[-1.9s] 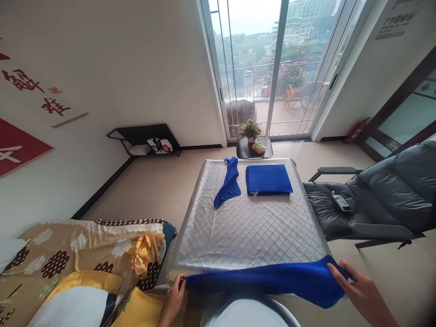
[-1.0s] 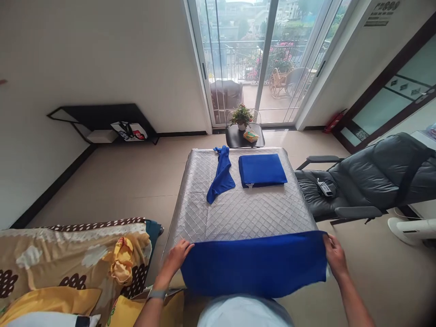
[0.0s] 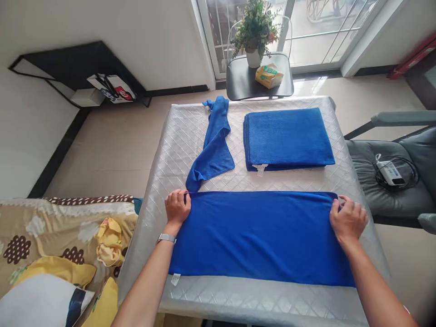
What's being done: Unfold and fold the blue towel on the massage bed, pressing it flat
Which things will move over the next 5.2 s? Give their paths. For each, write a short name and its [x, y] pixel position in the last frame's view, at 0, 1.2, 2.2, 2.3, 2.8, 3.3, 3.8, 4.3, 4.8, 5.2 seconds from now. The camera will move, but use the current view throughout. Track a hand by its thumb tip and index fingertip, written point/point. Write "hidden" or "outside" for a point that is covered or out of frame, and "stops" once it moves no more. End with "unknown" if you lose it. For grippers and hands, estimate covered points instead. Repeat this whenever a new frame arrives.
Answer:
blue towel: [262, 234] [254, 235] [258, 235] [259, 236] [256, 236] [249, 235] [255, 238] [261, 237] [258, 239] [255, 236]
left hand: [189, 196]/[188, 193] [230, 209]/[230, 194] [255, 211]/[255, 195] [253, 211]/[251, 195] [237, 210]/[237, 195] [190, 206]/[186, 192] [250, 224]/[246, 206] [205, 240]/[195, 224] [202, 252]/[190, 237] [237, 257]/[228, 238]
right hand: [335, 202]/[340, 198] [243, 210]/[243, 194] [318, 205]/[325, 191] [312, 206]/[319, 191] [252, 210]/[253, 195] [317, 205]/[324, 192] [269, 221]/[269, 204] [300, 229]/[307, 212] [299, 245]/[307, 229] [265, 252]/[268, 237]

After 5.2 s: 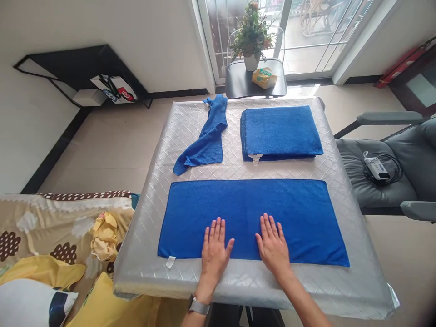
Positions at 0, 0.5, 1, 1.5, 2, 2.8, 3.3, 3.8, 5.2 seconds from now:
left hand: [233, 240]/[224, 221] [176, 244]/[163, 230] [245, 208]/[240, 190] [231, 196]/[224, 180] [190, 192]/[184, 180] [188, 191]/[185, 179] [187, 191]/[184, 179] [249, 200]/[247, 183] [187, 191]/[178, 180]
right hand: [259, 235]/[262, 218] [327, 243]/[338, 226] [255, 204]/[255, 188] [265, 195]/[267, 180] [311, 192]/[318, 180] [253, 196]/[255, 180] [306, 192]/[314, 180] [305, 193]/[314, 179] [252, 196]/[254, 180]

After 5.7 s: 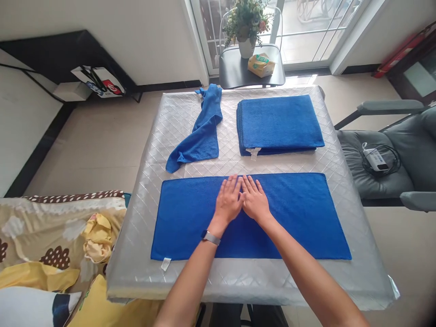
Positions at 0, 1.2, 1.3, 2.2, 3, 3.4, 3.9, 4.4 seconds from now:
left hand: [241, 193]/[238, 178] [231, 205]/[227, 188] [246, 210]/[242, 191] [184, 224]/[169, 210] [182, 239]/[170, 224] [176, 239]/[161, 226] [249, 231]/[240, 210] [205, 234]/[192, 218]
right hand: [241, 194]/[241, 178] [265, 201]/[268, 183] [249, 206]/[249, 188] [310, 214]/[320, 197] [300, 232]/[307, 214] [326, 235]/[334, 217] [251, 230]/[250, 212] [287, 222]/[294, 206]

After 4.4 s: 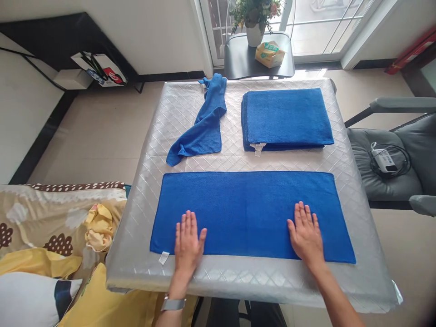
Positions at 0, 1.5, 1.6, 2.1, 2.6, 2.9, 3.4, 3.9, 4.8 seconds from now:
left hand: [205, 230]/[192, 213] [176, 227]/[163, 213] [170, 228]/[156, 214] [245, 207]/[237, 185] [237, 192]/[229, 174] [195, 187]/[187, 173] [203, 188]/[195, 171] [251, 191]/[244, 174] [205, 186]/[196, 170]
right hand: [290, 221]/[298, 205] [314, 223]/[324, 206] [325, 224]/[336, 207] [259, 201]/[260, 183] [268, 189]/[270, 173] [304, 188]/[310, 174] [312, 186]/[320, 170] [250, 187]/[251, 171] [299, 185]/[306, 168]

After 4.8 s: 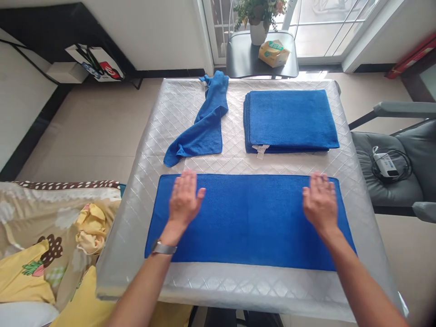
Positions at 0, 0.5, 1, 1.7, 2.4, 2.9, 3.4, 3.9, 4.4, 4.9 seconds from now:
left hand: [205, 189]/[196, 171] [231, 192]/[224, 174] [176, 185]/[168, 173] [253, 196]/[250, 178] [176, 187]/[170, 175] [236, 198]/[234, 179] [227, 192]/[219, 175] [178, 190]/[170, 175] [255, 227]/[248, 203] [205, 229]/[195, 208]
right hand: [303, 190]/[310, 173] [267, 193]/[268, 176] [320, 190]/[327, 176] [248, 194]/[246, 178] [321, 191]/[328, 176] [267, 196]/[268, 178] [279, 192]/[283, 176] [324, 190]/[333, 176] [248, 220]/[250, 201] [290, 220]/[297, 202]

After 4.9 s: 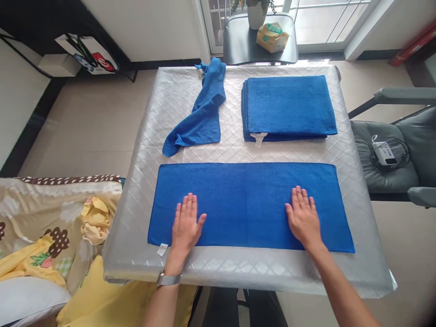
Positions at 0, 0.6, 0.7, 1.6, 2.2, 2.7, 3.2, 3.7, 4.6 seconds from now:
left hand: [205, 215]/[195, 196] [208, 229]/[197, 209] [241, 236]/[232, 213] [184, 226]/[171, 210] [220, 216]/[209, 197] [169, 214]/[154, 202] [252, 186]/[245, 167] [185, 177]/[177, 164] [242, 185]/[235, 167]
right hand: [288, 206]/[295, 188] [283, 229]/[288, 210] [256, 234]/[257, 216] [315, 230]/[328, 213] [276, 209]/[283, 192] [324, 213]/[336, 196] [247, 181]/[248, 165] [315, 178]/[323, 164] [261, 180]/[262, 164]

